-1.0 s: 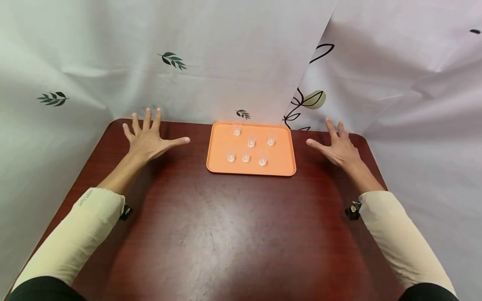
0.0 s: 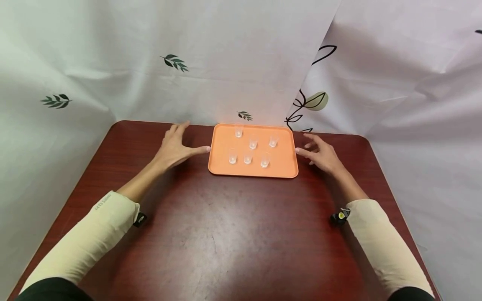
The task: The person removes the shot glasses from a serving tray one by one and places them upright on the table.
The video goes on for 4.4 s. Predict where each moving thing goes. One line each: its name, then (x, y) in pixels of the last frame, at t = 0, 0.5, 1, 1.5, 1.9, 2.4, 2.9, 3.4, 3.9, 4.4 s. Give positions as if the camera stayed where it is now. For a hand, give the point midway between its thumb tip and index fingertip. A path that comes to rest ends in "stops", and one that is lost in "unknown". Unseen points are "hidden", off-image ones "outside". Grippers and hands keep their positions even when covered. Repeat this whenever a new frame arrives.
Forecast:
clear shot glass: (233, 158) (233, 158) (233, 158) (233, 158) (233, 155) (215, 141) (182, 129) (175, 130) stops
left hand: (194, 134) (210, 141) (221, 146) (228, 154) (233, 156) (214, 140) (178, 125) (170, 126) (158, 128) (171, 140)
right hand: (298, 141) (290, 149) (285, 154) stops

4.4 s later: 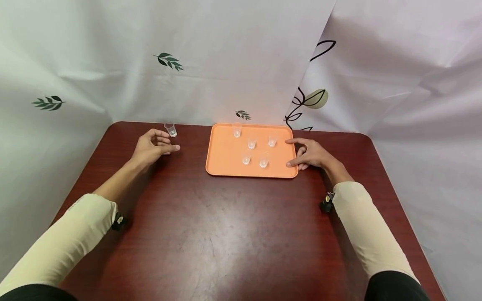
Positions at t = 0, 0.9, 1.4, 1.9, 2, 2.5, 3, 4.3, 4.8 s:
clear shot glass: (246, 159) (246, 159) (246, 159) (246, 156) (246, 155) (240, 154) (219, 144) (186, 131) (185, 130)
left hand: (167, 141) (217, 149) (235, 150) (246, 155) (247, 155) (240, 153) (218, 142) (181, 124) (177, 124)

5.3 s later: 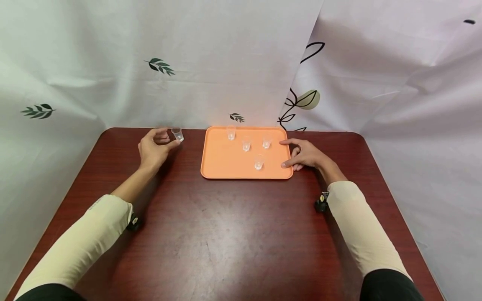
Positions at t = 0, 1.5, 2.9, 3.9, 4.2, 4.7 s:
clear shot glass: (259, 164) (259, 164) (258, 162) (230, 155) (217, 152) (192, 149)
left hand: (167, 134) (227, 154) (257, 161) (227, 153) (214, 150) (187, 147)

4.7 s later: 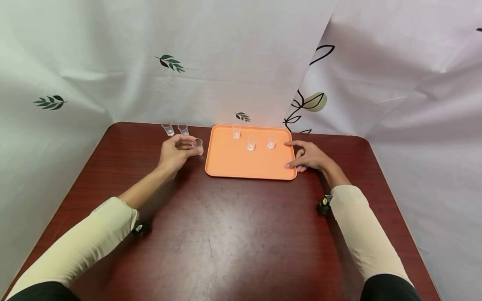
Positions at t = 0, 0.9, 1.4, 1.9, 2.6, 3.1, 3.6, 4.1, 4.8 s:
clear shot glass: (198, 146) (154, 134) (152, 132) stops
left hand: (193, 144) (147, 131) (146, 129) (146, 128) (144, 143) (170, 147) (207, 149) (233, 147) (247, 143)

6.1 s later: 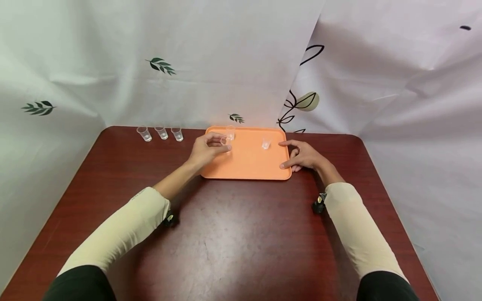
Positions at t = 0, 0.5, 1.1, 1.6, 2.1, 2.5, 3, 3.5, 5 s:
clear shot glass: (227, 145) (200, 148) (164, 153) (137, 146) stops
left hand: (224, 143) (198, 146) (160, 149) (131, 143) (130, 143) (127, 145) (129, 151) (158, 152) (215, 139)

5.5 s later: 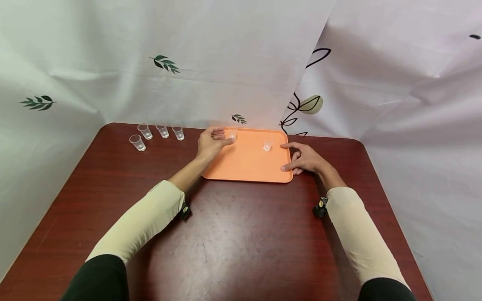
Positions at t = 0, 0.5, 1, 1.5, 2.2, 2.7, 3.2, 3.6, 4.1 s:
clear shot glass: (233, 135) (232, 134) (231, 136) (219, 138) (194, 141) (176, 144) (163, 145) (158, 144) (156, 143)
left hand: (225, 133) (231, 131) (229, 134) (217, 136) (190, 138) (173, 139) (158, 140) (152, 139) (150, 141)

